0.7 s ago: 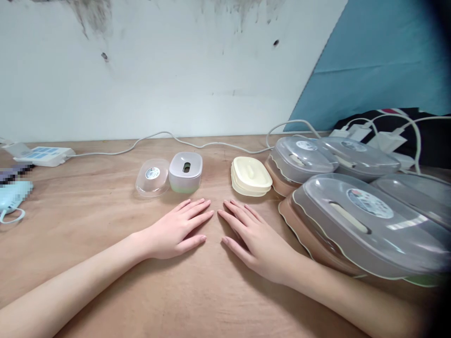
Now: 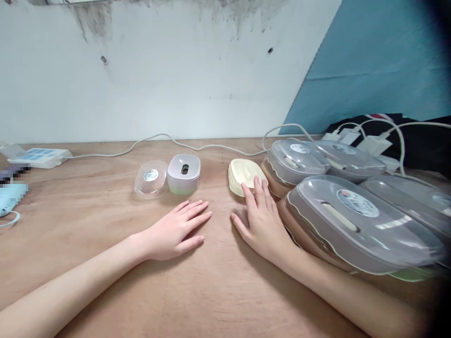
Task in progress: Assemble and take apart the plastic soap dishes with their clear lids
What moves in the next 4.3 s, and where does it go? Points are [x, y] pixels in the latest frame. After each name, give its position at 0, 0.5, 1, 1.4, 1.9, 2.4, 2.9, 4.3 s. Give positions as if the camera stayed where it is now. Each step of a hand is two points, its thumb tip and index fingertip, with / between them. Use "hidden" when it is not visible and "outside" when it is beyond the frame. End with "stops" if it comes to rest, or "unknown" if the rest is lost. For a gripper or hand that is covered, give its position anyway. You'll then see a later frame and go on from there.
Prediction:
cream soap dish base: [247, 175] [237, 192] [223, 212] stops
gray slotted soap dish tray: [184, 171] [184, 171] [184, 171] [184, 171] [184, 171] [184, 171] [185, 170] [193, 157]
left hand: [203, 239]/[213, 214] [203, 240]/[213, 213] [203, 238]/[210, 203] [203, 234]/[210, 201] [202, 234]/[210, 201] [203, 235]/[209, 204] [196, 183]/[185, 173] [196, 189]/[190, 173]
right hand: [235, 211]/[242, 185] [236, 216]/[237, 211] [237, 231]/[234, 203] stops

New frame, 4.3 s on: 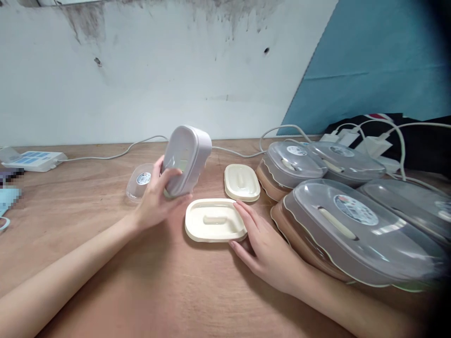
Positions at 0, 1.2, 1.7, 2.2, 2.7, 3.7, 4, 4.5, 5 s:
cream soap dish base: [216, 221] [219, 237] [215, 223] [214, 223] [214, 223] [214, 223] [213, 223] [209, 228] [209, 227]
gray slotted soap dish tray: [186, 161] [214, 214] [215, 216] [215, 216] [214, 217] [213, 217] [214, 217] [209, 223] [208, 222]
clear lid with sticker: [142, 181] [142, 181] [142, 181] [142, 181] [147, 179] [185, 191] [191, 200] [208, 218] [207, 218]
left hand: [189, 193]/[183, 177] [193, 242]/[206, 214] [194, 240]/[209, 213] [178, 202]/[183, 176] [163, 190]/[144, 172] [186, 219]/[184, 179] [190, 231]/[192, 190] [200, 251]/[212, 207] [196, 246]/[211, 206]
right hand: [235, 238]/[231, 204] [234, 236]/[243, 191] [234, 236]/[233, 205] [235, 237]/[234, 201] [235, 236]/[233, 200] [235, 236]/[233, 201] [234, 237]/[237, 196] [233, 238]/[234, 196] [231, 239]/[231, 197]

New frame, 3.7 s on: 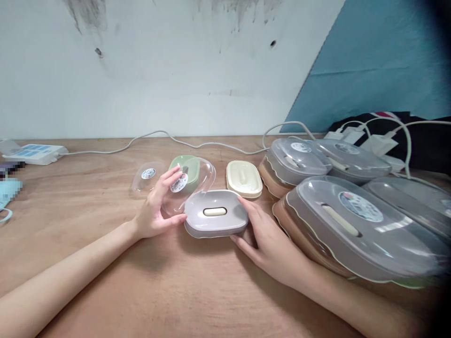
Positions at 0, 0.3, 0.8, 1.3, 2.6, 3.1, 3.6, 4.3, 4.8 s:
cream soap dish base: [215, 219] [214, 218] [211, 223] [210, 222] [210, 222] [210, 223] [214, 233] [221, 233] [229, 229]
gray slotted soap dish tray: [215, 212] [215, 213] [211, 218] [210, 217] [211, 217] [211, 218] [215, 230] [222, 230] [230, 226]
clear lid with sticker: [187, 185] [194, 194] [210, 212] [209, 212] [211, 211] [211, 212] [215, 223] [223, 223] [231, 220]
left hand: [188, 214]/[186, 173] [192, 225]/[194, 184] [201, 245]/[214, 202] [197, 241]/[213, 201] [196, 240]/[213, 199] [195, 245]/[211, 197] [195, 255]/[215, 206] [202, 180]/[225, 182] [233, 183]/[235, 185]
right hand: [236, 231]/[235, 197] [235, 232]/[239, 191] [234, 233]/[236, 192] [232, 234]/[233, 192] [232, 234]/[235, 204] [234, 235]/[236, 211] [229, 253]/[222, 217] [232, 262]/[214, 236] [236, 258]/[217, 237]

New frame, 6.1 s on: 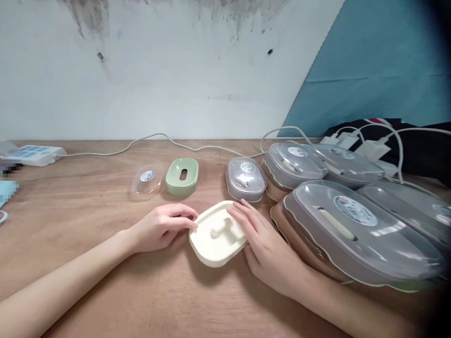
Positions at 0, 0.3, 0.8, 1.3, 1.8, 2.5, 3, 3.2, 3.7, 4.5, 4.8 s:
cream soap dish base: [219, 233] [214, 228] [216, 223] [213, 223] [213, 222] [211, 224] [217, 236] [216, 235] [214, 224] stops
green slotted soap dish tray: [183, 176] [183, 176] [183, 176] [183, 176] [182, 183] [197, 185] [213, 214] stops
clear lid with sticker: [147, 181] [147, 181] [147, 181] [147, 181] [147, 181] [147, 181] [147, 181] [147, 181] [146, 178] [190, 186] [213, 212]
left hand: [185, 222]/[199, 231] [192, 244]/[203, 211] [188, 240]/[204, 207] [183, 206]/[189, 183] [186, 207]/[184, 191] [184, 208]/[190, 192] [192, 236]/[210, 228] [193, 237]/[211, 228] [172, 190]/[169, 175] [187, 201]/[181, 175] [205, 237]/[205, 197]
right hand: [251, 238]/[228, 214] [248, 239]/[229, 210] [242, 241]/[230, 205] [238, 241]/[230, 206] [238, 241]/[230, 207] [236, 241]/[231, 204] [238, 235]/[235, 198] [238, 235]/[235, 203] [238, 235]/[232, 214] [238, 236]/[233, 215] [235, 234]/[242, 196]

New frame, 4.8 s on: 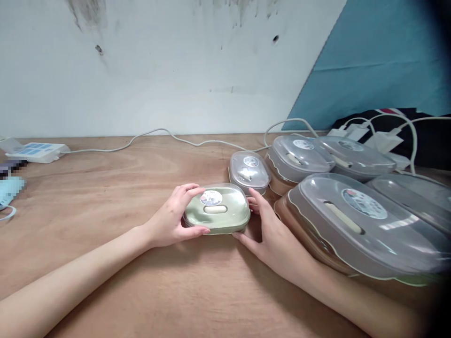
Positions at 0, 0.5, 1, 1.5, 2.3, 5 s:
cream soap dish base: [216, 216] [216, 217] [217, 217] [217, 216] [238, 155] [258, 168]
green slotted soap dish tray: [216, 211] [217, 211] [217, 211] [217, 211] [238, 150] [258, 161]
clear lid with sticker: [216, 206] [217, 206] [217, 207] [218, 207] [242, 141] [259, 153]
left hand: [207, 231]/[208, 192] [211, 233]/[211, 196] [212, 232]/[210, 197] [209, 235]/[213, 194] [246, 170]/[229, 138] [205, 217]/[209, 194]
right hand: [238, 228]/[245, 190] [238, 228]/[241, 196] [240, 229]/[240, 193] [240, 229]/[238, 197] [238, 237]/[241, 195] [258, 260]/[246, 224]

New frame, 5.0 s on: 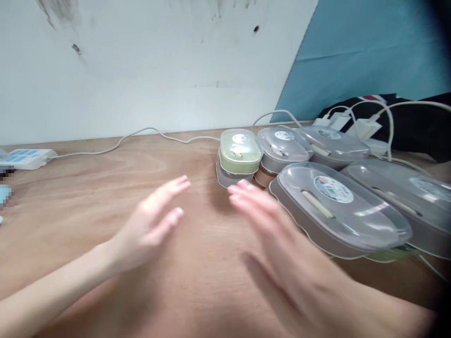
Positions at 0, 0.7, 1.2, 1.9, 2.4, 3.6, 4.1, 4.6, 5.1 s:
cream soap dish base: [240, 161] [240, 161] [243, 160] [242, 159] [210, 171] [200, 224] [196, 228] [198, 224] [196, 222]
green slotted soap dish tray: [240, 155] [240, 155] [242, 153] [240, 152] [210, 166] [200, 217] [197, 220] [198, 221] [169, 176]
clear lid with sticker: [240, 146] [240, 146] [241, 145] [239, 144] [210, 160] [148, 174] [136, 176] [132, 179] [132, 179]
left hand: [186, 213]/[190, 190] [194, 227]/[203, 205] [250, 170]/[234, 129] [253, 162]/[245, 126] [206, 183]/[205, 146] [160, 182]/[141, 171] [153, 182]/[127, 177] [186, 249]/[201, 202] [176, 192]/[164, 177]
right hand: [236, 250]/[225, 217] [213, 238]/[206, 208] [213, 238]/[207, 211] [212, 237]/[207, 210] [216, 237]/[210, 210] [214, 231]/[208, 211] [215, 243]/[204, 222] [214, 242]/[204, 220] [216, 239]/[204, 216]

